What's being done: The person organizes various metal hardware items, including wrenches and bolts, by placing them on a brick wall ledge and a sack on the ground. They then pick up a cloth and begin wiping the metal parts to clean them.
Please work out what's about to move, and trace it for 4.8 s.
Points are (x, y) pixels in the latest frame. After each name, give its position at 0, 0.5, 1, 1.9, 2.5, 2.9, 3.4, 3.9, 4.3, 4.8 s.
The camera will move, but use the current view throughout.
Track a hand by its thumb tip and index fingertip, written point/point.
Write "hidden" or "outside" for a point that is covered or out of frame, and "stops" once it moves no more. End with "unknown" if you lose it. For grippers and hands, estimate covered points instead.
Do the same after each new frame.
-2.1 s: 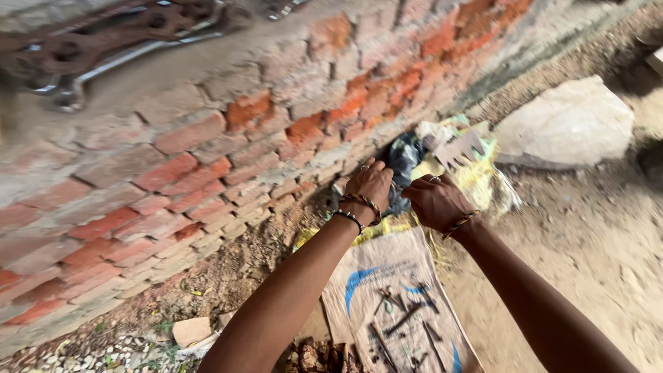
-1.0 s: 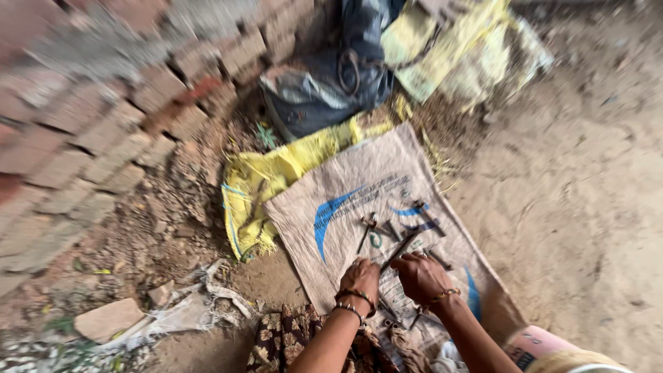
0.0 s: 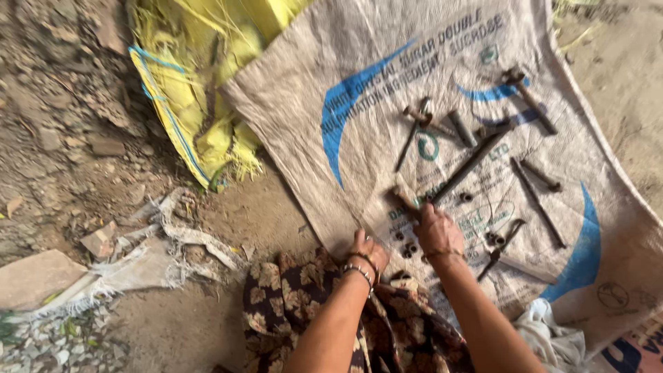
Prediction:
long rusty bolt: (412, 208) (436, 202) outside hidden hidden hidden hidden hidden hidden hidden
long rusty bolt with washer: hidden (362, 234) outside hidden hidden hidden hidden hidden hidden hidden
left hand: (369, 248)/(365, 246) (336, 223)/(333, 235) (355, 289)/(359, 289) unknown
right hand: (419, 221)/(427, 217) (444, 217)/(450, 212) (506, 290)/(507, 258) unknown

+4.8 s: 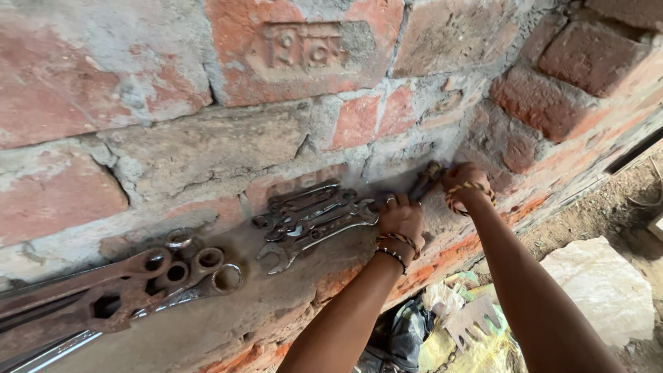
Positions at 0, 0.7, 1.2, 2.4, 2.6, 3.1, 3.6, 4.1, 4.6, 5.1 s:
long rusty bolt: (424, 184) (425, 179) (449, 170) (482, 200) stops
long rusty bolt with washer: (418, 181) (422, 176) (445, 164) (489, 189) stops
left hand: (413, 230)/(412, 213) (402, 196)/(403, 193) (407, 203)/(407, 185) (357, 309)/(356, 305) (364, 366)/(362, 355) outside outside outside outside outside
right hand: (442, 178)/(453, 183) (445, 184)/(426, 169) (428, 203)/(422, 176) (425, 315)/(417, 291) (435, 370)/(421, 345) outside outside outside outside outside

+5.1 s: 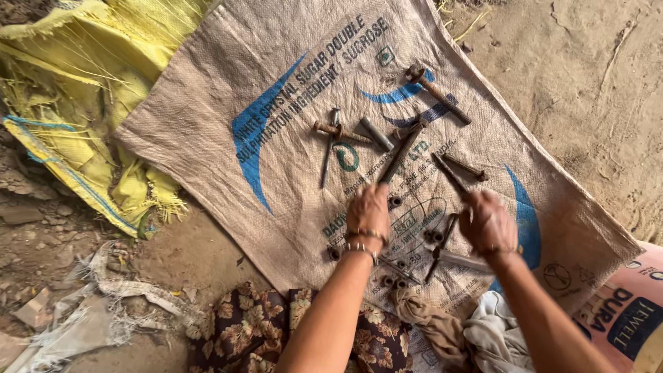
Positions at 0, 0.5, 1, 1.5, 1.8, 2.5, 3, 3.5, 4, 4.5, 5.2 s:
long dark hex-head bolt: (398, 160) (409, 156) (393, 199) (369, 194) (329, 166) hidden hidden hidden hidden hidden hidden
shorter rusty bolt with nut: (438, 93) (434, 95) (421, 153) (429, 148) (398, 182) hidden hidden hidden hidden hidden hidden
left hand: (378, 204)/(380, 191) (383, 183)/(377, 182) (382, 212)/(380, 215) (363, 217)/(369, 223) (317, 215)/(331, 223) unknown
right hand: (467, 212)/(464, 202) (449, 132)/(450, 113) (439, 174)/(443, 168) (423, 163)/(430, 175) (423, 199)/(413, 208) unknown

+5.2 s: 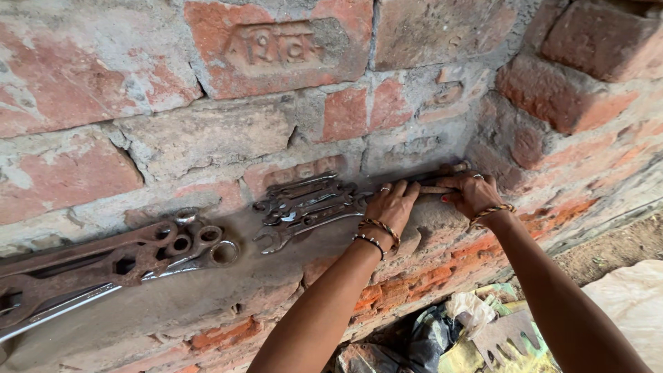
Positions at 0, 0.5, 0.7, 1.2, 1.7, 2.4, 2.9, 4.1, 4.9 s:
long dark hex-head bolt: (427, 190) (427, 189) (428, 189) (424, 188) (425, 186) (470, 200) (470, 200) (470, 200) hidden
shorter rusty bolt with nut: (436, 183) (434, 193) (433, 195) (429, 193) (428, 193) (471, 206) (471, 206) (471, 206) hidden
left hand: (399, 205)/(414, 184) (400, 202)/(409, 185) (403, 206)/(409, 186) (400, 204)/(406, 194) (400, 199)/(404, 193) (390, 221)/(398, 202) (389, 290)/(386, 261) outside outside
right hand: (444, 197)/(440, 184) (451, 183)/(434, 183) (443, 188)/(438, 180) (440, 195)/(434, 189) (441, 194)/(444, 185) (425, 220)/(425, 206) (426, 292)/(428, 291) outside outside

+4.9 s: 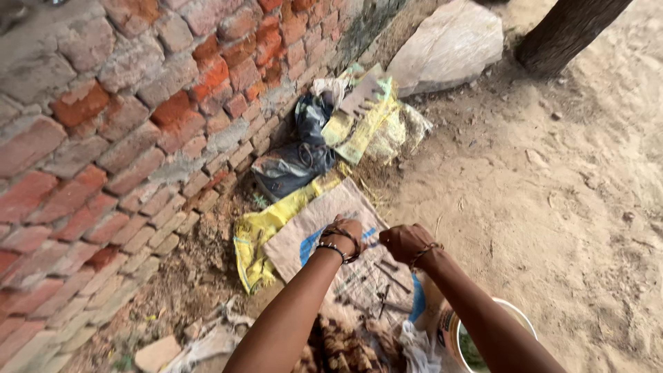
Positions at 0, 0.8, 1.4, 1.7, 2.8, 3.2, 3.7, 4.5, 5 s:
left hand: (360, 245)/(350, 238) (342, 289)/(338, 266) (340, 365)/(305, 336) outside outside outside outside outside outside
right hand: (387, 236)/(391, 245) (378, 287)/(374, 281) (383, 335)/(350, 315) (410, 364)/(373, 351) outside outside outside outside outside

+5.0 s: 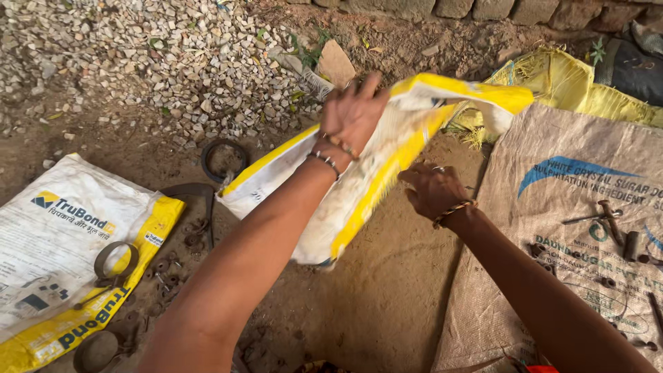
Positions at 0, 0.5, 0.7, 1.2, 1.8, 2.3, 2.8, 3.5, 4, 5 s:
stained white and yellow TruBond sack: (357, 166) (392, 118) (405, 114) (440, 143) (434, 146) (411, 233) (393, 237) stops
off-white cloth rag: outside outside outside outside outside outside outside outside outside (612, 347)
left hand: (369, 106)/(383, 90) (401, 43)/(415, 27) (395, 25)/(395, 11) (487, 52)/(481, 36) (411, 46)/(418, 42) (361, 199)/(352, 192) (343, 239)/(343, 219) (443, 243)/(445, 233) (434, 233)/(430, 228) (585, 285)/(568, 227)
right hand: (408, 192)/(404, 177) (432, 170)/(433, 154) (447, 156)/(464, 152) (460, 165)/(452, 168) (477, 173)/(465, 192) (481, 240)/(484, 239) (429, 263)/(426, 238) (494, 304)/(496, 281) outside (504, 262)/(504, 254)

